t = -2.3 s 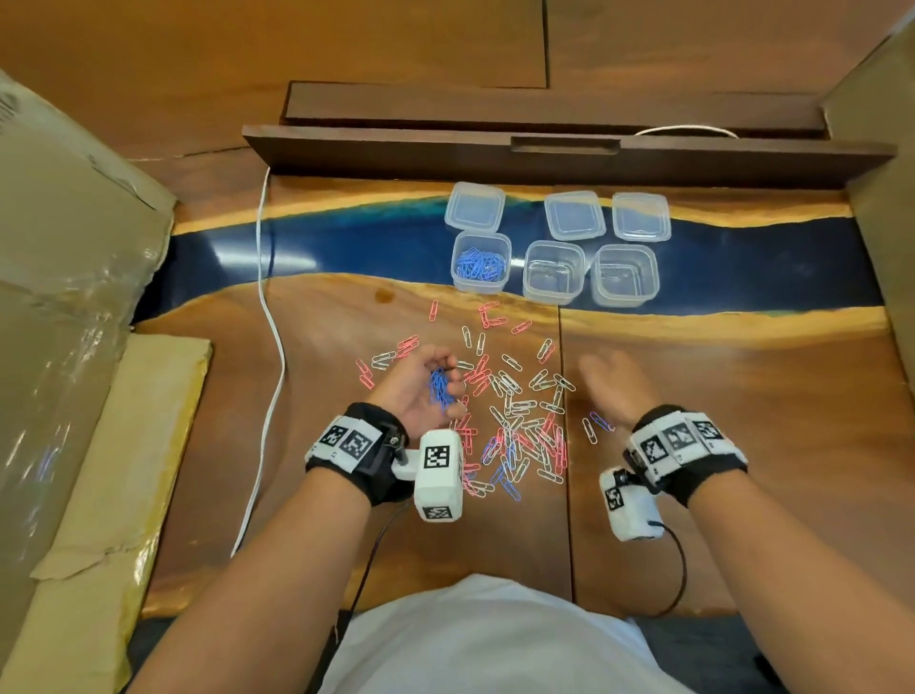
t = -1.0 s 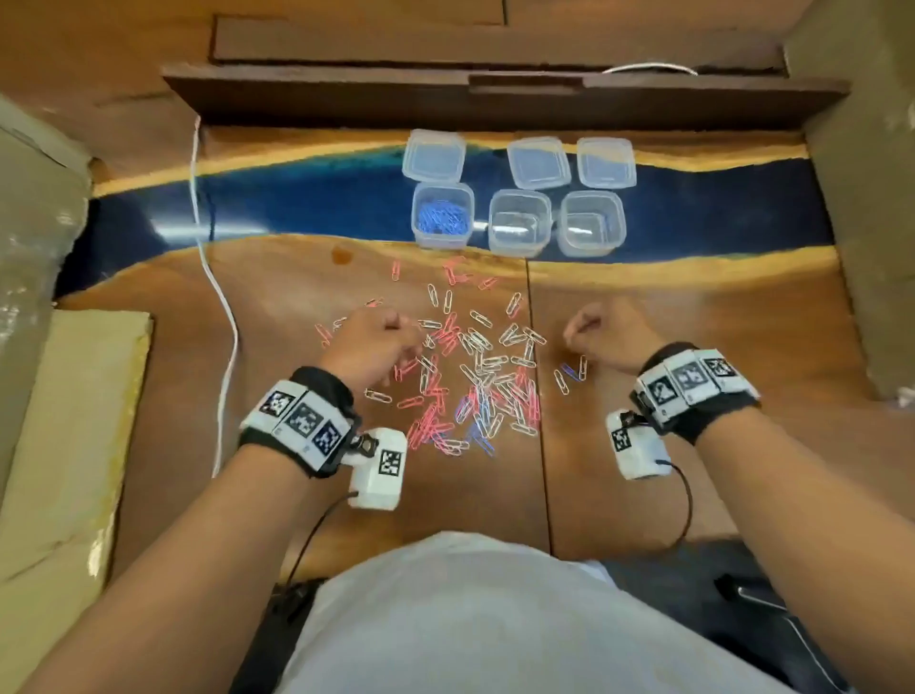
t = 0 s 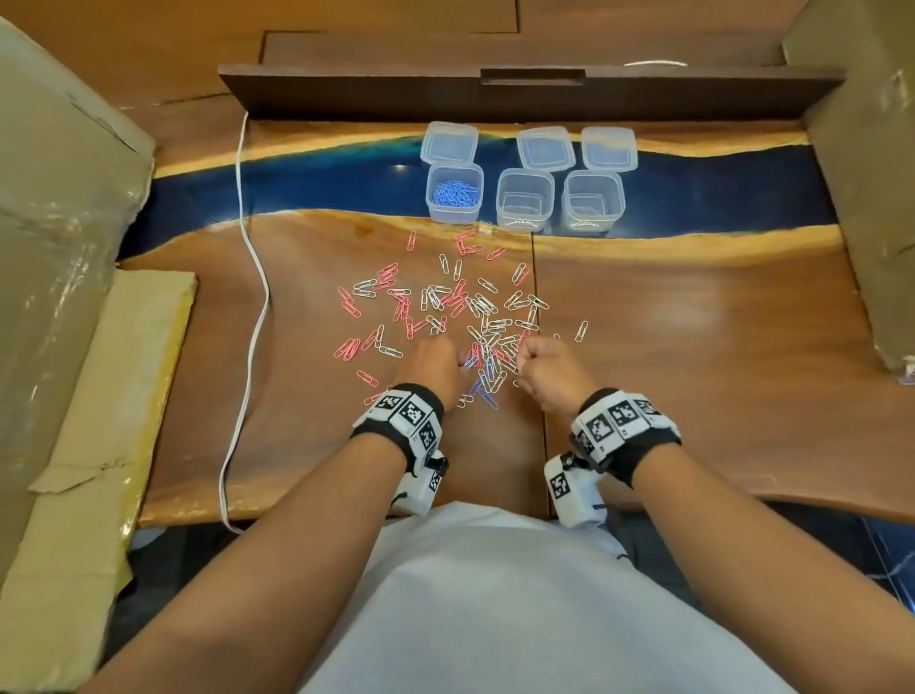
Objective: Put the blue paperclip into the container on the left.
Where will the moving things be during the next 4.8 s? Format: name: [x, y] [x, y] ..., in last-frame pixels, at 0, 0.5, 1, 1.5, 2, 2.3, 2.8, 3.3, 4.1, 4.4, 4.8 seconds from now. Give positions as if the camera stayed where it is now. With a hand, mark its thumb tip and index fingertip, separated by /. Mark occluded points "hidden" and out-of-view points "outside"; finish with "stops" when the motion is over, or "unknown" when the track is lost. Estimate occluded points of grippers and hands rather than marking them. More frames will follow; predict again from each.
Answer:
left hand: [459, 370]/[456, 374] [449, 371]/[455, 379] [443, 356]/[451, 368] [474, 386]/[469, 392] [470, 382]/[463, 394] [447, 382]/[445, 385] [461, 378]/[467, 381] [420, 374]/[425, 373] [432, 391]/[431, 390] [427, 385]/[435, 384] [424, 392]/[426, 393]
right hand: [537, 377]/[526, 373] [495, 402]/[495, 411] [497, 400]/[497, 405] [496, 402]/[505, 408] [528, 375]/[526, 358] [489, 369]/[499, 367] [514, 370]/[518, 368] [495, 372]/[502, 380] [463, 379]/[481, 383] [465, 394]/[475, 398] [487, 382]/[493, 387]

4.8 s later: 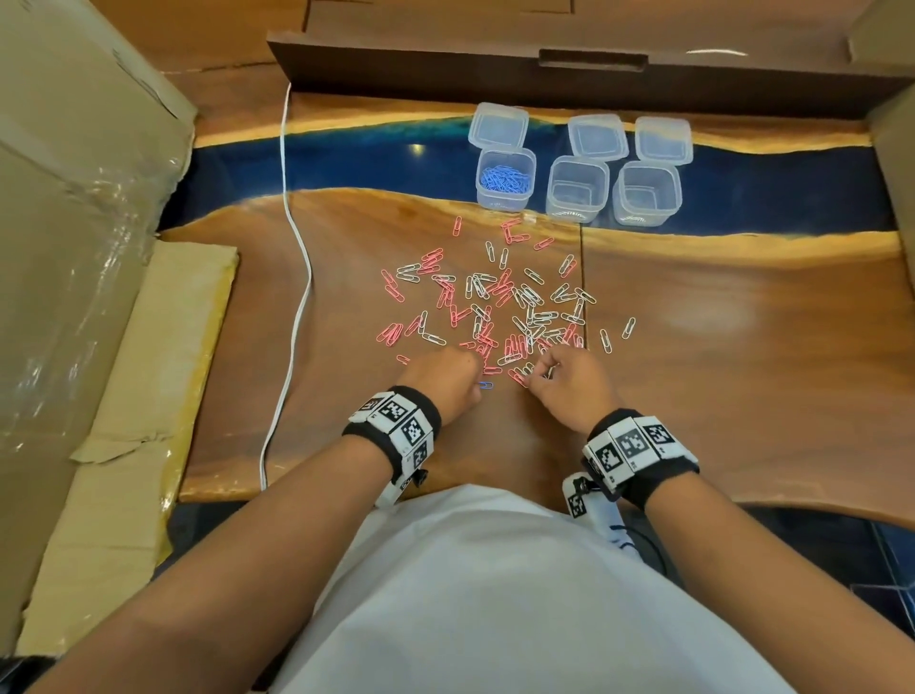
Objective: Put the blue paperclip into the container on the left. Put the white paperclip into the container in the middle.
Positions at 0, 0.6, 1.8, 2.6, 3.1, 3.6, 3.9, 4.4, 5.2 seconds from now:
left hand: [467, 382]/[469, 382] [462, 308]/[455, 307] [463, 163]/[474, 174] [447, 280]/[443, 279] [399, 266]/[402, 250] [408, 270]/[404, 267] [404, 273]/[404, 272] [395, 275]/[398, 270] [490, 246]/[487, 241]
right hand: [532, 375]/[539, 380] [529, 286]/[540, 303] [543, 159]/[529, 176] [473, 285]/[481, 291] [487, 281]/[491, 282] [478, 279]/[483, 287] [476, 281]/[479, 289] [488, 267]/[486, 274] [511, 252]/[512, 260]

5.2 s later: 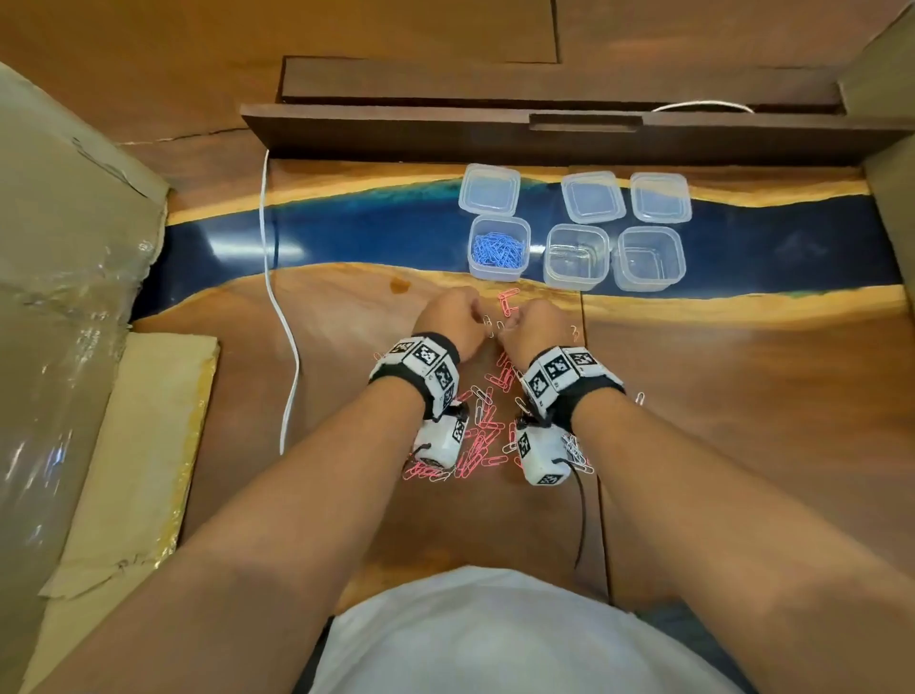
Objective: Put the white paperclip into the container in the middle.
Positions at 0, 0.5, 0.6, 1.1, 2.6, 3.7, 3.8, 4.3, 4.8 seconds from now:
bunch of white paperclips: hidden hidden hidden hidden [521, 339] [524, 361] [529, 356] [568, 251] hidden
bunch of white paperclips: hidden [561, 344] hidden hidden hidden [603, 347] [603, 345] [614, 254] hidden
left hand: [487, 324]/[485, 320] [481, 327]/[479, 334] [486, 333]/[473, 342] [443, 414]/[432, 400] [520, 346]/[517, 358] [540, 339]/[537, 354] [541, 330]/[546, 341] [578, 215]/[581, 235] [541, 316]/[557, 318]
right hand: [509, 327]/[512, 337] [552, 328]/[546, 325] [573, 359]/[564, 339] [535, 371]/[540, 367] [582, 364]/[575, 391] [602, 326]/[594, 335] [600, 315]/[587, 326] [639, 200]/[597, 231] [616, 270]/[601, 269]

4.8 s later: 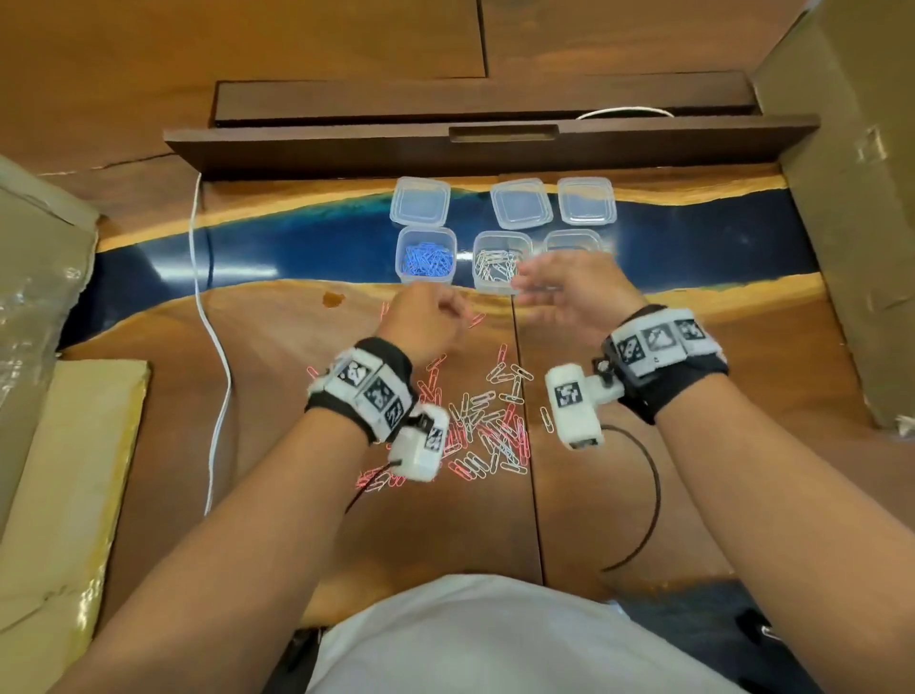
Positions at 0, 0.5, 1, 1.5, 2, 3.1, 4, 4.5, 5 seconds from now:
bunch of white paperclips: hidden hidden hidden hidden hidden hidden [394, 426] [423, 369] [451, 313]
left hand: [459, 320]/[474, 322] [493, 411]/[466, 404] [474, 400]/[468, 407] [457, 392]/[450, 397] [439, 400]/[451, 384] [469, 399]/[466, 400] [400, 387]/[399, 404] [454, 401]/[457, 396] [462, 372]/[465, 382]
right hand: [527, 272]/[516, 272] [503, 385]/[501, 386] [541, 374]/[531, 363] [511, 382]/[517, 376] [520, 365]/[523, 374] [509, 375]/[516, 394] [474, 384]/[491, 415] [479, 412]/[490, 412] [518, 389]/[514, 378]

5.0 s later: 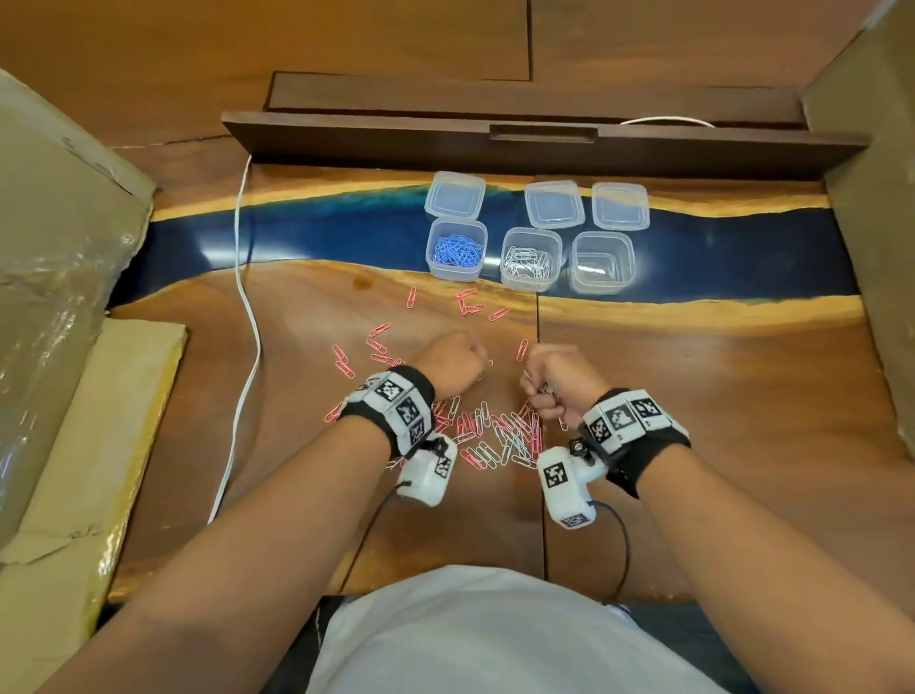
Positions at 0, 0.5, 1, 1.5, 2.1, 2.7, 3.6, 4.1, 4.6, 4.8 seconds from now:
bunch of white paperclips: [475, 304] [507, 253] hidden hidden hidden hidden hidden hidden hidden hidden
bunch of white paperclips: [546, 391] [565, 265] hidden hidden hidden hidden hidden hidden hidden hidden
left hand: [481, 363]/[484, 373] [518, 232]/[528, 240] [474, 260]/[482, 260] [428, 394]/[435, 382] [383, 377]/[397, 373] [379, 399]/[372, 404] [357, 391]/[362, 399] [383, 417]/[376, 422] [382, 415]/[374, 407] [376, 417]/[383, 397]
right hand: [536, 384]/[533, 371] [557, 236]/[545, 244] [550, 255]/[536, 259] [483, 412]/[485, 418] [474, 419]/[483, 428] [479, 421]/[487, 432] [483, 404]/[490, 413] [470, 407]/[460, 403] [471, 399]/[477, 409] [467, 392]/[469, 405]

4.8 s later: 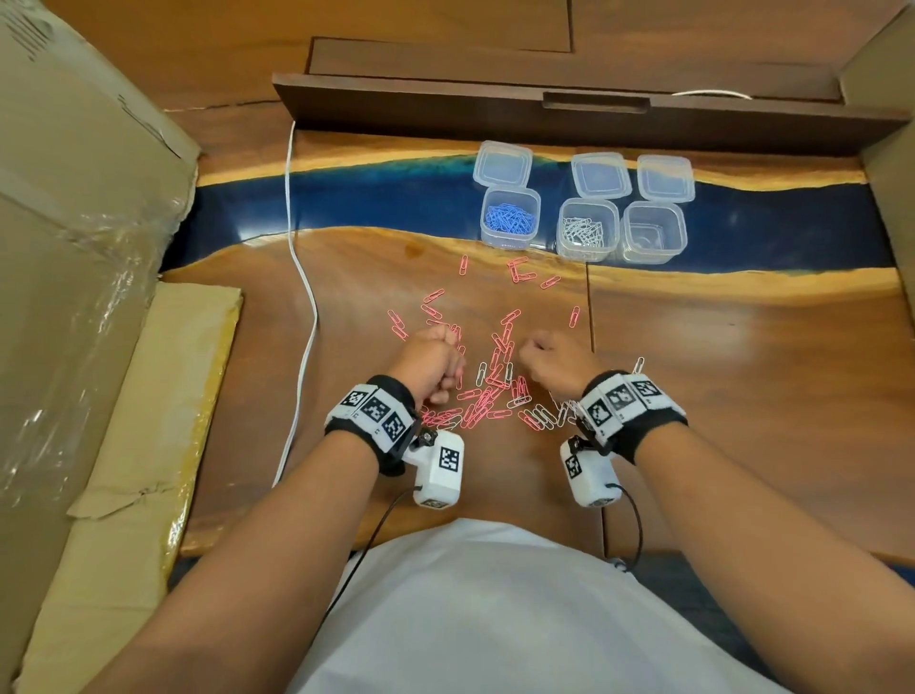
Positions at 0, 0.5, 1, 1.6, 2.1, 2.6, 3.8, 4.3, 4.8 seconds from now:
bunch of white paperclips: hidden hidden hidden [555, 399] hidden hidden hidden hidden [630, 448]
left hand: [441, 377]/[451, 356] [474, 368]/[476, 371] [468, 362]/[468, 369] [412, 408]/[415, 392] [455, 425]/[454, 416] [452, 420]/[450, 424] [524, 405]/[510, 412] [550, 416]/[544, 395] [546, 429]/[528, 432]
right hand: [526, 355]/[529, 367] [522, 368]/[525, 377] [509, 369]/[518, 375] [555, 390]/[557, 382] [518, 402]/[520, 399] [523, 390]/[523, 396] [548, 414]/[552, 420] [563, 409]/[568, 422] [620, 443]/[627, 429]

